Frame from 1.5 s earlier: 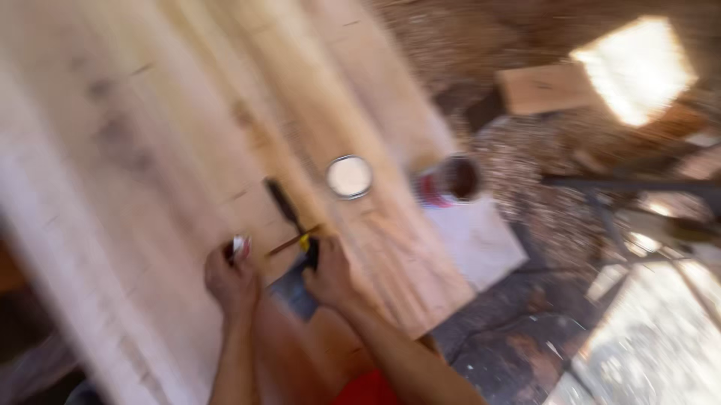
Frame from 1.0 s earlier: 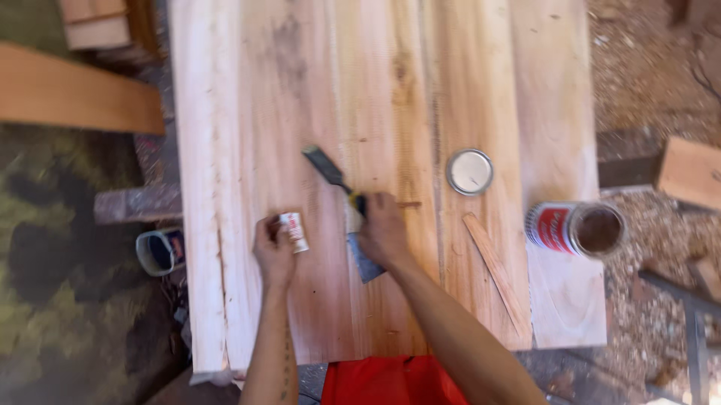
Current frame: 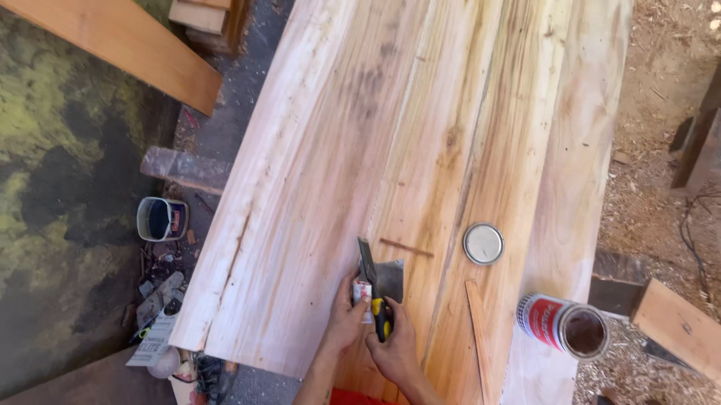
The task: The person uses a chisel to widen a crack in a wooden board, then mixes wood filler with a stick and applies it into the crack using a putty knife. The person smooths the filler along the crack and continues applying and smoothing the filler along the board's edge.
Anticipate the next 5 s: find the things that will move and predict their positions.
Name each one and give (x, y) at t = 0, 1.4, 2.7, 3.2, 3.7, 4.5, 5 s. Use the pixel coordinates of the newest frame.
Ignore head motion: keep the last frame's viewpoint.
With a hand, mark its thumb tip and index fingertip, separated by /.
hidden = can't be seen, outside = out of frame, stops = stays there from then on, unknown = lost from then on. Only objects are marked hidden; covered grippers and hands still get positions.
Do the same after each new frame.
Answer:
yellow and black chisel: (374, 290) (359, 155) stops
small white hardener tube: (363, 299) (337, 203) (337, 203) (337, 194) (344, 252) outside (437, 402)
large metal scraper blade: (389, 279) (389, 274) (293, 217) (303, 171) (321, 215) outside (479, 378)
short thin stick: (407, 247) (408, 251) (434, 274) (421, 276) (458, 312) outside outside
left hand: (371, 290)/(363, 264) (383, 313)/(373, 264) (289, 217)/(288, 205) (350, 180)/(310, 173) (359, 249)/(322, 214) outside outside/(418, 343)
right hand: (374, 330)/(387, 297) (417, 273)/(421, 266) (441, 285)/(443, 286) (428, 292)/(429, 291) (474, 324)/(475, 315) outside outside/(478, 386)

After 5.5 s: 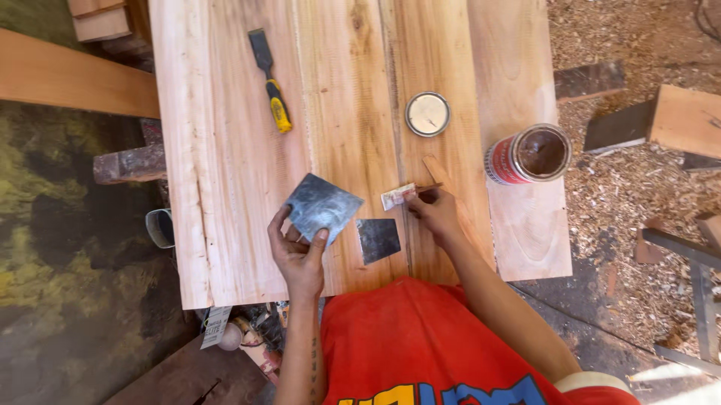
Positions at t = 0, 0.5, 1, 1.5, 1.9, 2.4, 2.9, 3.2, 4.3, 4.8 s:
large metal scraper blade: (322, 209) (345, 203) (426, 158) (526, 106) (454, 164) (425, 190) (412, 207) (413, 202) (407, 203) (404, 200)
short thin stick: (428, 188) (444, 201) hidden hidden hidden hidden hidden hidden hidden hidden
long flat wooden stick: (435, 172) (522, 176) (632, 181) (711, 196) (683, 215) (583, 240) (620, 233) (616, 228) (522, 224) (529, 236)
red and white filler can: (527, 155) (527, 155) (527, 155) (544, 153) (505, 208) (516, 213) stops
left hand: (325, 233)/(288, 210) (337, 213)/(320, 205) (423, 161)/(443, 156) (543, 102)/(548, 109) (466, 164)/(468, 181) (424, 205)/(429, 198) (400, 216)/(405, 201) (396, 214)/(405, 196) stops
right hand: (400, 188)/(408, 185) (461, 221)/(471, 214) (590, 201)/(602, 180) (713, 211)/(671, 183) (674, 221)/(655, 206) (583, 253)/(581, 230) (542, 216)/(556, 228) (534, 217)/(548, 220) (527, 232)/(524, 222) (547, 254)/(542, 239)

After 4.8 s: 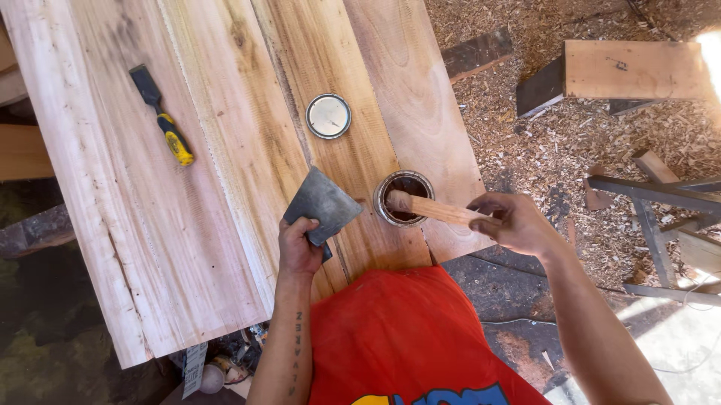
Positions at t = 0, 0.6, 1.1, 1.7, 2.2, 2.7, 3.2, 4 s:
large metal scraper blade: (322, 206) (334, 190) (371, 189) (392, 195) (398, 189) (394, 186) (395, 192) (396, 198)
long flat wooden stick: (453, 214) (471, 220) (496, 222) (467, 215) (487, 220) (470, 218) (490, 225) (489, 241)
left hand: (313, 220)/(319, 201) (324, 202)/(329, 180) (345, 191)/(363, 169) (358, 193)/(389, 166) (367, 192)/(399, 172) (363, 192)/(383, 175) (366, 194)/(383, 183) (366, 198)/(381, 187)
right hand: (473, 227)/(468, 213) (501, 241)/(496, 227) (526, 246)/(528, 229) (510, 243)/(489, 232) (565, 260)/(533, 244) (526, 257)/(503, 239) (570, 270)/(542, 248) (559, 272)/(537, 246)

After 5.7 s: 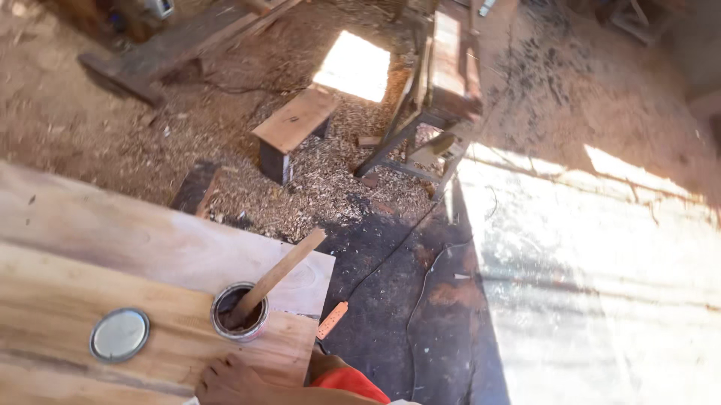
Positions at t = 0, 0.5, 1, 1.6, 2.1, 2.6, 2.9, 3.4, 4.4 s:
small white hardener tube: hidden hidden hidden outside outside outside (158, 402) outside outside
large metal scraper blade: hidden hidden hidden (66, 385) (36, 399) (69, 364) (72, 366) (150, 395) (178, 395)
short thin stick: hidden hidden hidden outside (202, 404) (201, 390) (222, 370) (248, 308) (226, 354)

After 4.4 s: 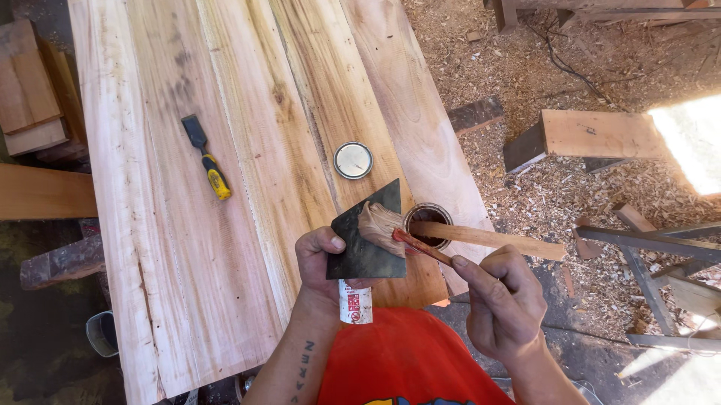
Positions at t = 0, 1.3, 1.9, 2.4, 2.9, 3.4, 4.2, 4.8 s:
small white hardener tube: (356, 301) (372, 299) (377, 302) (378, 306) (379, 304) (372, 300) (343, 235) (330, 233)
large metal scraper blade: (368, 234) (389, 235) (394, 238) (393, 241) (394, 239) (384, 236) (317, 214) (299, 230)
short thin stick: (426, 249) (439, 253) (458, 259) (445, 265) (441, 256) (438, 261) (398, 272) (362, 241)
left hand: (335, 243)/(378, 218) (356, 244)/(403, 222) (362, 245)/(409, 227) (361, 248)/(407, 234) (362, 249)/(412, 238) (353, 246)/(402, 228) (316, 209)/(318, 184) (294, 232)/(292, 212)
right hand: (470, 270)/(459, 258) (489, 281)/(474, 259) (505, 289)/(485, 267) (488, 293)/(470, 277) (472, 281)/(474, 271) (482, 286)/(482, 279) (416, 281)/(413, 288) (376, 245)/(373, 250)

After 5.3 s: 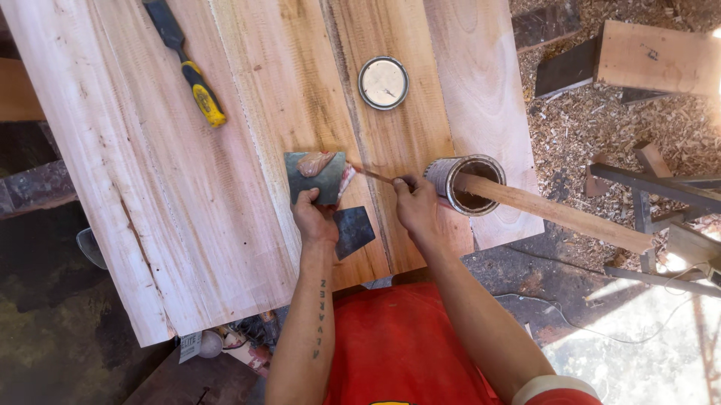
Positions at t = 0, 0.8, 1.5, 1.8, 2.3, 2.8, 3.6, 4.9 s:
small white hardener tube: (345, 181) (345, 189) (301, 119) stops
large metal scraper blade: (314, 177) (300, 178) (233, 213) (153, 233) (167, 302) (197, 318) (213, 254) (438, 355)
small metal scraper blade: (354, 231) (354, 231) (354, 231) (354, 231) (354, 231) (354, 231) (362, 261) (549, 381)
short thin stick: (375, 175) hidden hidden (342, 144) stops
long flat wooden stick: (554, 213) (554, 213) (554, 213) (554, 213) (544, 165) (230, 115) (214, 108) (214, 108)
red and white filler can: (465, 185) (465, 185) (465, 185) (465, 185) (428, 179) (198, 167) (187, 152) (187, 152)
left hand: (312, 177)/(308, 162) (297, 186)/(288, 162) (227, 232)/(219, 199) (148, 255)/(140, 221) (169, 324)/(151, 290) (198, 342)/(179, 308) (200, 282)/(209, 234) (403, 353)/(436, 317)
right hand: (394, 173)/(392, 176) (352, 198)/(352, 157) (305, 125)/(310, 86) (461, 234)/(468, 150) (456, 209)/(421, 152) (234, 177)/(161, 150) (378, 284)/(365, 250) (548, 382)/(568, 340)

